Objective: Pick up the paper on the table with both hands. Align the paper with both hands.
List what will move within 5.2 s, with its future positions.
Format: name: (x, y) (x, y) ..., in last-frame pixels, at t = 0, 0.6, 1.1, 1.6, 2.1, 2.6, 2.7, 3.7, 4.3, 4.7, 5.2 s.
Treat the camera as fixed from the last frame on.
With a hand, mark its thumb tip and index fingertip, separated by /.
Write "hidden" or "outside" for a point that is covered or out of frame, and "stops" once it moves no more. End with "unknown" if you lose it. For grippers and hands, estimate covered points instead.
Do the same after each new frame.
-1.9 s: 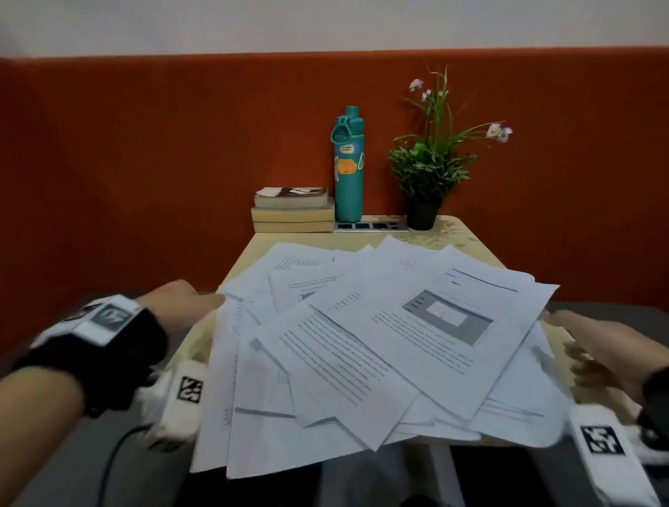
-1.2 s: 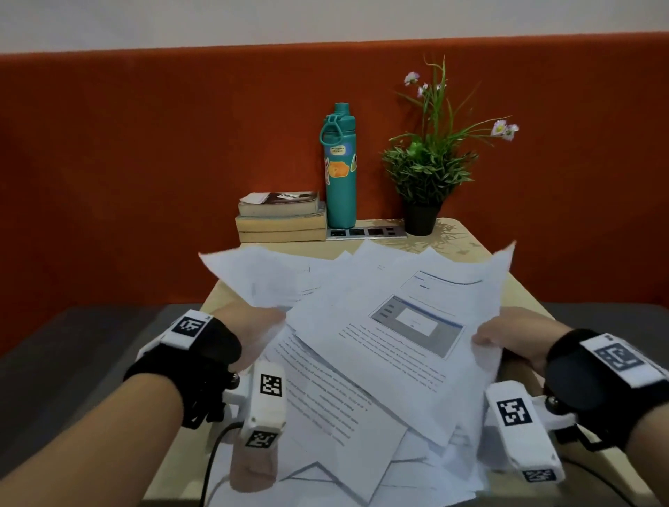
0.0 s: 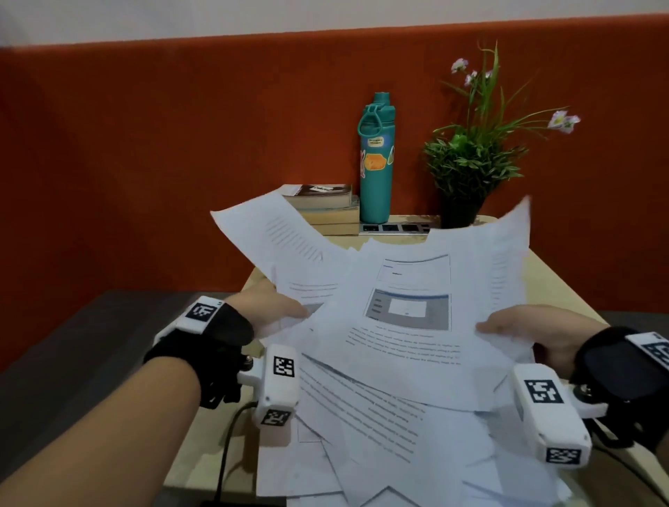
stack of printed white papers: (392, 361) (388, 345) (389, 348) (406, 350) (417, 350) (417, 355) (420, 359) (398, 344) (402, 265) (420, 143) (415, 172)
single printed white sheet: (284, 240) (299, 225) (294, 241) (277, 244) (261, 290) (311, 216) (314, 230) (391, 333) hidden hidden hidden
left hand: (313, 316)/(322, 285) (313, 333)/(315, 301) (329, 320)/(334, 303) (266, 272)/(264, 272) (240, 303)/(232, 274) (262, 207)/(248, 186) (258, 215)/(247, 197) (333, 306)/(300, 319) (342, 263)/(322, 254) (331, 160)/(320, 140) (351, 185)/(346, 157)
right hand: (471, 330)/(467, 330) (462, 327)/(446, 327) (452, 339)/(443, 338) (482, 342)/(477, 330) (493, 340)/(489, 329) (494, 333)/(486, 321) (492, 334)/(485, 319) (458, 339)/(457, 341) (462, 280)/(450, 266) (479, 157)/(491, 145) (519, 128)/(516, 110)

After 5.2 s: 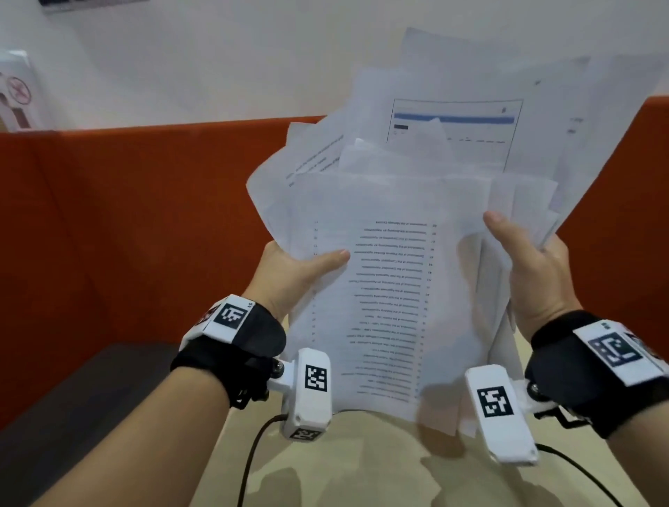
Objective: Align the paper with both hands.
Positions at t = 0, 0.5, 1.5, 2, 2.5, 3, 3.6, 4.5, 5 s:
stack of printed white papers: (402, 246) (399, 278) (390, 265) (388, 268) (382, 268) (379, 270) (374, 281) (386, 269) (375, 274)
left hand: (349, 255)/(344, 232) (350, 280)/(348, 251) (334, 246)/(308, 234) (352, 246)/(318, 224) (334, 252)/(299, 221) (350, 252)/(319, 235) (342, 258)/(343, 250) (315, 236)/(291, 231) (302, 264)/(315, 266)
right hand: (484, 212)/(482, 196) (534, 165)/(493, 163) (472, 195)/(475, 212) (440, 212)/(465, 195) (429, 172)/(445, 131) (426, 192)/(430, 149) (379, 213)/(391, 143) (450, 248)/(456, 251) (445, 260)/(449, 263)

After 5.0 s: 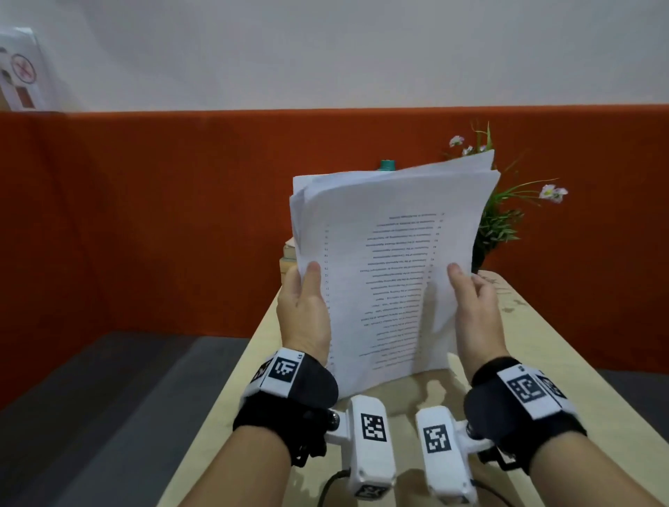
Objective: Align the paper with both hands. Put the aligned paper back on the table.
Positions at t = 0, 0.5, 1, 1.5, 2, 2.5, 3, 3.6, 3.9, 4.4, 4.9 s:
stack of printed white papers: (389, 274) (390, 276) (395, 276) (397, 284) (398, 280) (404, 250) (388, 302) (386, 311) (386, 313) (395, 265) (397, 271)
left hand: (313, 260)/(328, 263) (317, 254)/(324, 248) (346, 263)/(326, 245) (463, 236)/(460, 124) (445, 216)/(435, 167) (303, 209)/(303, 207) (300, 268)/(280, 243) (283, 265)/(292, 226) (296, 272)/(289, 227) (352, 220)/(358, 224) (336, 229)/(315, 217)
right hand: (461, 262)/(464, 266) (446, 263)/(454, 255) (440, 276)/(450, 266) (431, 272)/(432, 265) (432, 273)/(431, 265) (479, 259)/(485, 244) (476, 268)/(502, 230) (482, 272)/(476, 234) (484, 273)/(489, 231) (463, 213)/(504, 130) (460, 246)/(463, 234)

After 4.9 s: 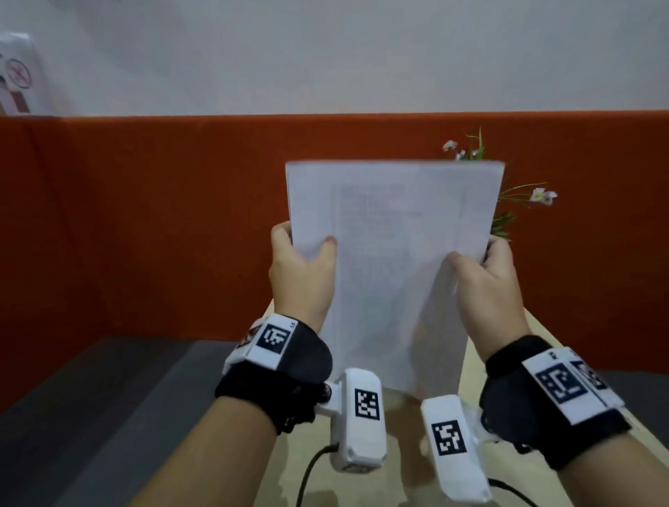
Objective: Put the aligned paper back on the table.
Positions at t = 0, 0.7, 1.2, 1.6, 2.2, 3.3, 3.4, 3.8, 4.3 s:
stack of printed white papers: (392, 272) (395, 286) (398, 287) (398, 288) (397, 285) (408, 304) (406, 296) (396, 301) (388, 314)
left hand: (332, 232)/(312, 220) (332, 275)/(325, 261) (337, 220)/(298, 149) (337, 199)/(329, 156) (321, 278)/(330, 261) (311, 271)/(294, 259) (303, 265)/(296, 258) (294, 283)/(297, 274) (286, 322)/(285, 313)
right hand: (453, 248)/(456, 236) (455, 257)/(450, 258) (466, 223)/(519, 142) (464, 199)/(465, 156) (458, 269)/(450, 267) (491, 279)/(492, 272) (492, 282)/(495, 272) (490, 297)/(484, 285) (479, 332)/(469, 317)

